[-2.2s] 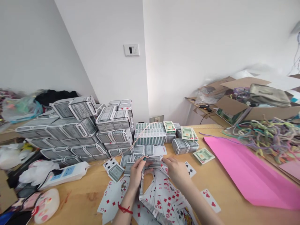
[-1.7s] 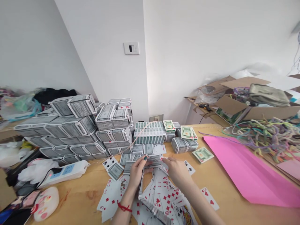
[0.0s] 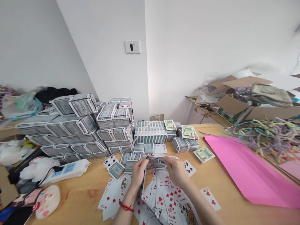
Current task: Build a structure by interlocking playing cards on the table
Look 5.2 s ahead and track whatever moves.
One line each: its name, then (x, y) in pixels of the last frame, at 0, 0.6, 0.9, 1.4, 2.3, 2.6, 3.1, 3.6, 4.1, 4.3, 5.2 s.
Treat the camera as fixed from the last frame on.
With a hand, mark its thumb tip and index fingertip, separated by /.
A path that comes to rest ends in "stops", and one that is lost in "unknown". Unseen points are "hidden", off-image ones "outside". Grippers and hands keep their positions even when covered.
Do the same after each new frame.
chain of interlocked playing cards: (142, 195) (142, 190) (142, 189) (143, 191) (144, 191) (144, 191) (143, 192) (143, 191) (143, 189) (142, 189) (142, 187)
left hand: (149, 158)/(151, 157) (149, 158)/(151, 156) (147, 157)/(149, 156) (151, 159)/(153, 160) (151, 158)/(154, 160) (150, 158)/(153, 159) (154, 161)/(157, 159) (154, 161)/(157, 160) (155, 163)/(158, 164) (155, 163)/(159, 163) (143, 156)/(144, 157)
right hand: (165, 160)/(160, 161) (164, 160)/(160, 160) (166, 163)/(162, 163) (159, 174)/(163, 175) (155, 176)/(151, 164) (156, 168)/(152, 162) (163, 162)/(162, 168) (164, 164)/(163, 172) (168, 166)/(163, 163) (166, 170)/(160, 167) (163, 168)/(165, 154)

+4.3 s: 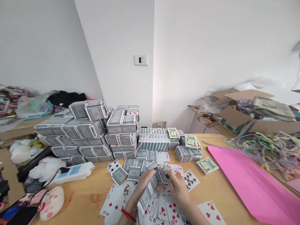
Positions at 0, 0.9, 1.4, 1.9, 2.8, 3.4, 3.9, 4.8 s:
chain of interlocked playing cards: (145, 197) (145, 194) (146, 194) (148, 196) (155, 200) (152, 200) (152, 199) (153, 201)
gray-backed playing card: (163, 176) (168, 172) (162, 179) (161, 174) (169, 164) (164, 169) (163, 168) (165, 173)
left hand: (159, 170)/(162, 171) (147, 163)/(148, 163) (149, 165)/(149, 167) (152, 166)/(152, 167) (153, 170)/(159, 162) (148, 167)/(151, 162) (148, 167)/(149, 161) (149, 169)/(152, 164)
right hand: (169, 178)/(163, 175) (166, 176)/(168, 161) (166, 172)/(163, 175) (166, 173)/(164, 172) (172, 167)/(171, 165) (168, 171)/(168, 170) (166, 172)/(162, 168) (163, 176)/(159, 172)

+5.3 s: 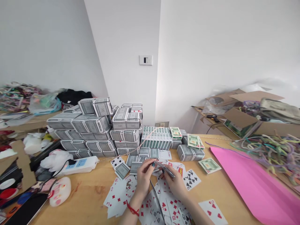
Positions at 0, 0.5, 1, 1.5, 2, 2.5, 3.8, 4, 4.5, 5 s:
chain of interlocked playing cards: (156, 197) (156, 196) (156, 197) (156, 197) (157, 198) (158, 199) (161, 201) (161, 197) stops
gray-backed playing card with red picture face: hidden hidden hidden hidden hidden hidden (169, 165) (169, 166) (176, 169) (181, 158)
left hand: (153, 166)/(156, 161) (153, 167)/(156, 163) (153, 168)/(158, 166) (154, 167)/(158, 169) (157, 169)/(162, 167) (159, 169)/(162, 164) (151, 167)/(156, 164) stops
right hand: (165, 171)/(161, 168) (165, 171)/(161, 169) (164, 172)/(162, 173) (163, 174)/(161, 172) (168, 166)/(163, 171) (166, 167)/(160, 166) (175, 170)/(176, 157) (176, 166)/(174, 162) (180, 164)/(179, 167) (184, 158)/(184, 157)

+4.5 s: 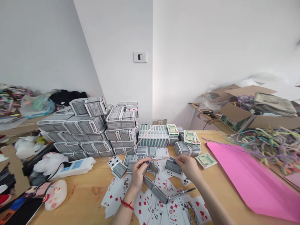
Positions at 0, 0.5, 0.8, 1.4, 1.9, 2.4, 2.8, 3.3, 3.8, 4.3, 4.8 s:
gray-backed playing card with red picture face: (173, 166) (178, 155) (173, 161) (174, 171) (168, 173) (167, 170) (166, 172) (164, 171) (161, 169) stops
left hand: (147, 164)/(151, 161) (147, 164)/(151, 161) (147, 164)/(151, 161) (144, 163)/(148, 160) (142, 161)/(145, 158) (142, 161)/(145, 158) (143, 162)/(146, 158) (144, 162)/(147, 158) (144, 162)/(146, 158) (145, 163)/(149, 160) (146, 163)/(150, 159)
right hand: (177, 161)/(176, 164) (181, 154)/(180, 153) (171, 169)/(174, 161) (175, 165)/(171, 180) (169, 168)/(164, 180) (170, 166)/(165, 179) (169, 167)/(164, 179) (166, 168)/(164, 182) (164, 169)/(164, 181) stops

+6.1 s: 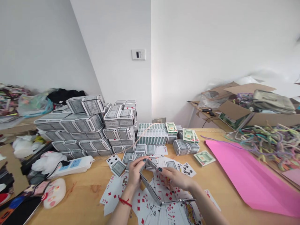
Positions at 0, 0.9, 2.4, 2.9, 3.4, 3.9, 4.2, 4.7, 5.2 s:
right hand: (160, 168)/(160, 179) (160, 172)/(157, 173) (161, 169)/(159, 173) (167, 170)/(163, 173) (161, 170)/(161, 177) (161, 170)/(162, 177) (164, 171)/(161, 175) (160, 172)/(160, 177) (162, 168)/(161, 175)

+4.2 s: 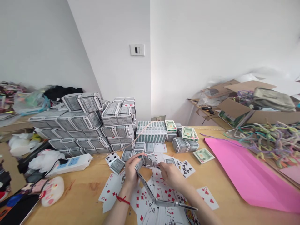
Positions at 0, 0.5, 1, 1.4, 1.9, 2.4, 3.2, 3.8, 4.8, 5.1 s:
right hand: (163, 169)/(160, 173) (158, 170)/(158, 175) (161, 166)/(159, 173) (162, 166)/(161, 173) (161, 169)/(160, 174) (159, 169)/(159, 175) (166, 166)/(159, 166) (158, 169)/(158, 175) (157, 166)/(155, 168) (165, 164)/(159, 160)

